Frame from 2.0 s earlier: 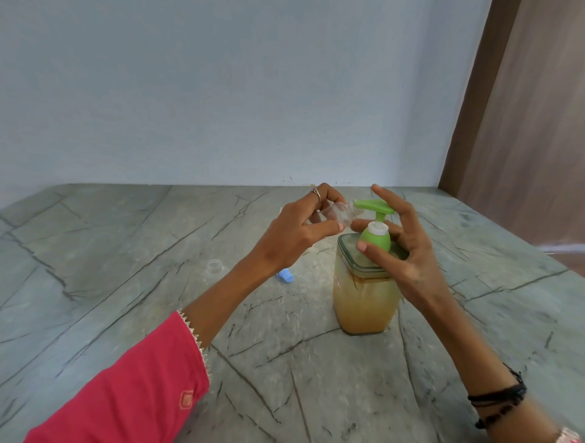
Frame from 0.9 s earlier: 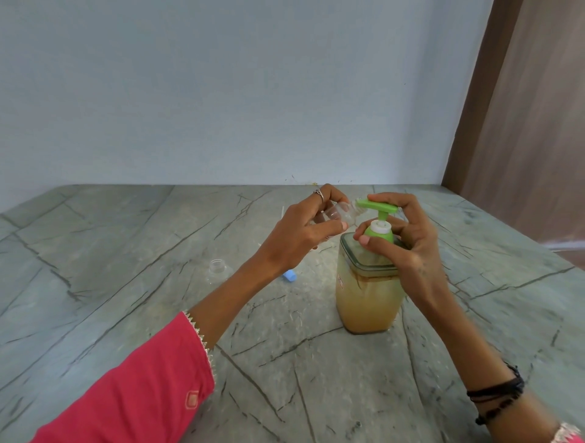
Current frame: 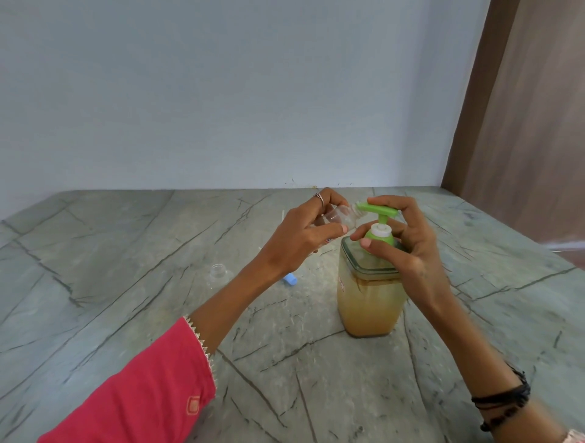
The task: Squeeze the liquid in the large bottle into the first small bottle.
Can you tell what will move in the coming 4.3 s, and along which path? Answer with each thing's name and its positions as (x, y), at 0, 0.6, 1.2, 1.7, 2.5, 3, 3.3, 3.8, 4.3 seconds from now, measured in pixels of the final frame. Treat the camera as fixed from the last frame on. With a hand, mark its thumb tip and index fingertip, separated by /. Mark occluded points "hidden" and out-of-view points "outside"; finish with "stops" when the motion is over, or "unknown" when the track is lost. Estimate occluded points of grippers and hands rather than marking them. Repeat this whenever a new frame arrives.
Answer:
right hand: (359, 237)/(369, 202) (351, 232)/(369, 201) (355, 229)/(369, 202) (356, 229)/(371, 221) (364, 226)/(368, 201) (383, 211)/(371, 214) (378, 223)/(370, 201) (358, 237)/(373, 199) (356, 228)/(372, 216)

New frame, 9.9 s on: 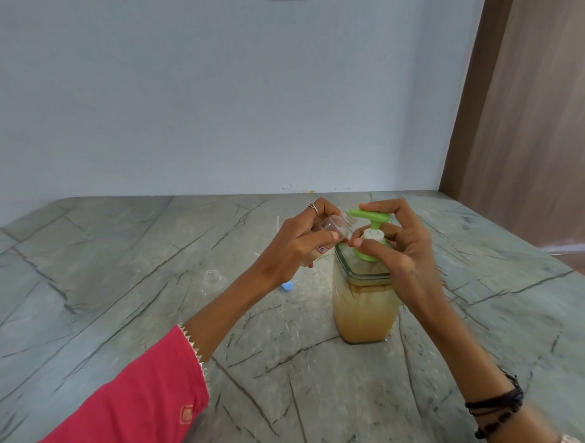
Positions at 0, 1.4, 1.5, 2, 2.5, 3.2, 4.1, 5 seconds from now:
right hand: (351, 238)/(361, 210) (350, 240)/(363, 207) (349, 239)/(363, 206) (347, 238)/(360, 213) (351, 239)/(361, 209) (344, 240)/(359, 209) (347, 240)/(361, 206) (360, 229)/(361, 208)

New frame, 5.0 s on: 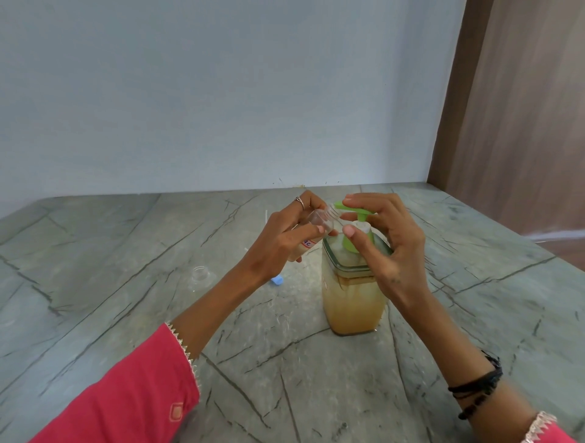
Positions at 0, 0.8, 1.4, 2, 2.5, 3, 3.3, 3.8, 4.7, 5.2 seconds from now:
right hand: (347, 221)/(347, 199) (344, 230)/(348, 199) (332, 234)/(349, 200) (338, 223)/(350, 214) (337, 226)/(350, 199) (333, 227)/(348, 198) (337, 226)/(347, 201) (337, 221)/(351, 211) (352, 191)/(333, 217) (344, 202)/(337, 212)

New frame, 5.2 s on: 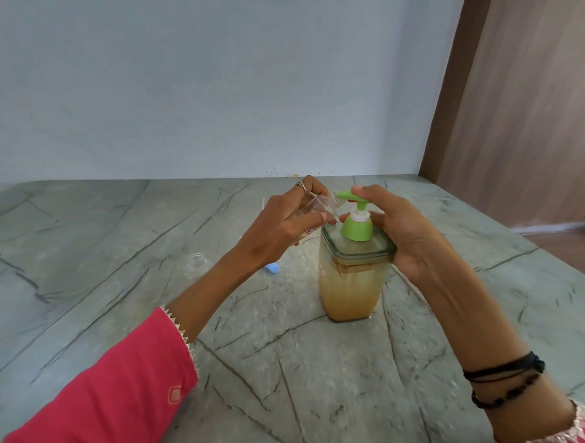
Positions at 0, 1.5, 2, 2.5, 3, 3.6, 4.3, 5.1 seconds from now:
right hand: (346, 192)/(339, 202) (353, 190)/(334, 201) (331, 230)/(351, 186) (337, 218)/(351, 196) (339, 218)/(352, 188) (338, 216)/(351, 201) (335, 222)/(353, 184) (337, 216)/(352, 196)

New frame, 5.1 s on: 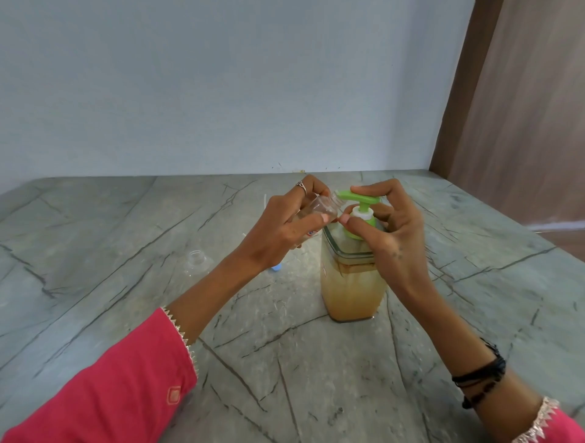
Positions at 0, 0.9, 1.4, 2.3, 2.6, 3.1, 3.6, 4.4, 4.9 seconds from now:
left hand: (332, 211)/(332, 200) (330, 210)/(331, 199) (336, 211)/(333, 198) (336, 212)/(333, 189) (335, 214)/(331, 189) (330, 212)/(330, 188) (333, 217)/(331, 196) (328, 219)/(329, 199) (333, 218)/(328, 194)
right hand: (338, 213)/(354, 192) (338, 215)/(350, 184) (340, 213)/(353, 190) (339, 216)/(353, 197) (338, 215)/(353, 199) (344, 210)/(354, 183) (351, 201)/(352, 197) (349, 212)/(348, 200) (349, 212)/(350, 188)

